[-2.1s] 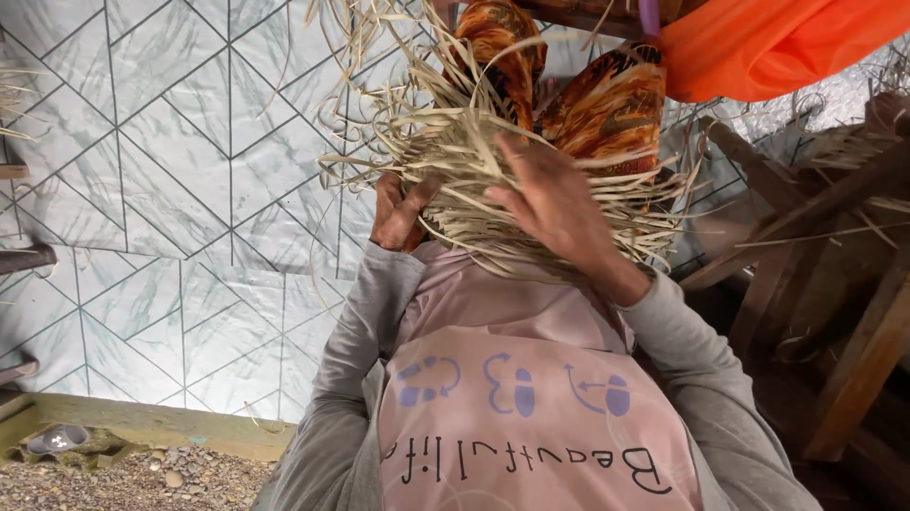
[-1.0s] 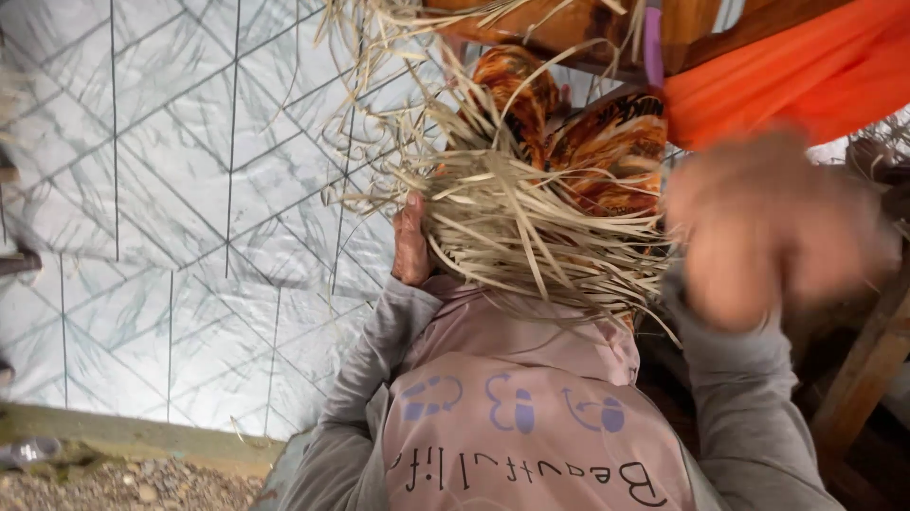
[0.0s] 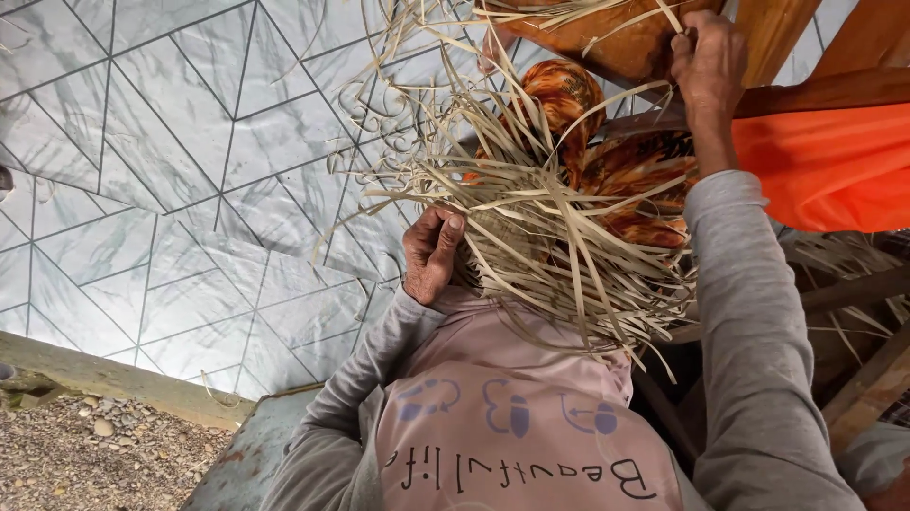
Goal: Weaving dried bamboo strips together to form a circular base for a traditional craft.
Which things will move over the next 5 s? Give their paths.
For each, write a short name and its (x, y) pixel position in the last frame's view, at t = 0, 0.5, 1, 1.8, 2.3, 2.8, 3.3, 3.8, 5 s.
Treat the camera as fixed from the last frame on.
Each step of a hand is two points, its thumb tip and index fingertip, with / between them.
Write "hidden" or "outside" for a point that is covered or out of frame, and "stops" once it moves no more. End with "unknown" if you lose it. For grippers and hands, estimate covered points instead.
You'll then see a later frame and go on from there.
woven bamboo base with loose strip ends: (529, 230) (525, 240) (510, 247) (502, 252) (491, 251) (477, 243) (484, 242) (481, 244) (484, 269)
single dried bamboo strip: (668, 16) (685, 8) (508, 117) (463, 178) (489, 166) (532, 140) (539, 147) (453, 203) (524, 180)
left hand: (459, 221)/(463, 227) (456, 223)/(455, 238) (436, 253)/(433, 244) (442, 230)/(453, 241) (444, 236)/(441, 243) (452, 235)/(446, 211) (457, 227)/(459, 222) (450, 228)/(445, 226) (481, 233)/(476, 231)
right hand: (686, 38)/(690, 24) (693, 21)/(693, 20) (536, 132)/(535, 129) (470, 211)/(476, 208) (522, 129)/(522, 145) (620, 16)/(631, 36) (656, 7)/(656, 27) (471, 207)/(464, 202) (452, 240)/(449, 253)

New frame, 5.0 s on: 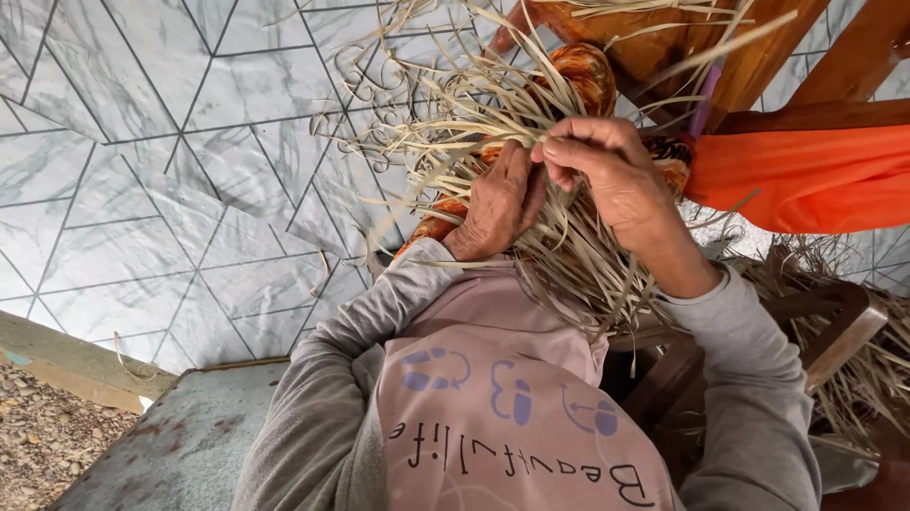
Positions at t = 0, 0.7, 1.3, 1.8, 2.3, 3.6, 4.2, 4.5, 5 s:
woven bamboo base with loose strip ends: (552, 192) (553, 185) (571, 192) (571, 194) (567, 184) (569, 189) (573, 190) (579, 194) (590, 199)
single dried bamboo strip: (647, 85) (566, 149) (745, 297) hidden hidden hidden hidden hidden hidden
left hand: (541, 167)/(536, 165) (544, 161)/(538, 182) (539, 163)/(524, 178) (548, 168)/(531, 190) (531, 165)/(531, 190) (559, 171)/(563, 158) (557, 174)/(567, 174) (570, 199)/(580, 178) (589, 188)/(586, 189)
right hand: (552, 141)/(541, 158) (573, 183)/(556, 172) (740, 286)/(732, 282) (780, 207)/(801, 166) (561, 204)/(579, 185) (581, 191)/(583, 186) (576, 196)/(567, 173) (571, 150)/(582, 165) (611, 169)/(608, 161)

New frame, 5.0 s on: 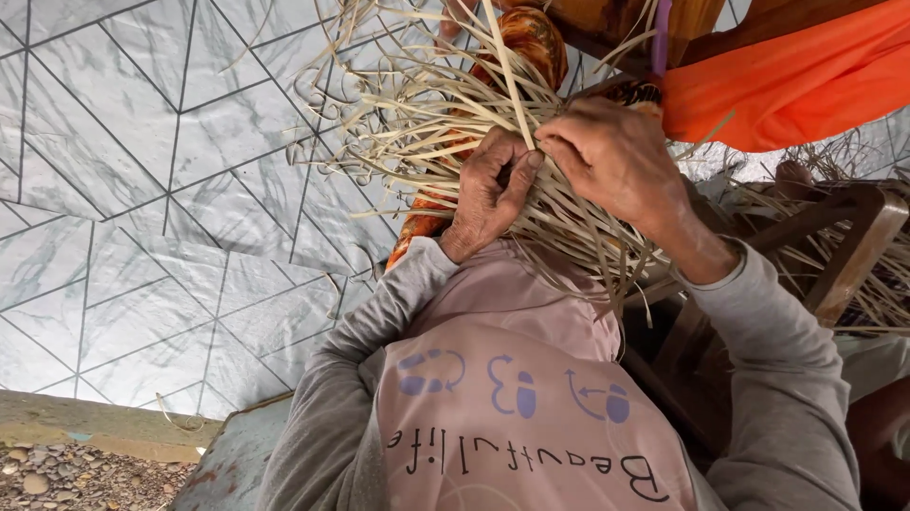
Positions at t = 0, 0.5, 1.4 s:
right hand: (550, 138)/(545, 130) (549, 158)/(560, 144) (547, 109)/(558, 101)

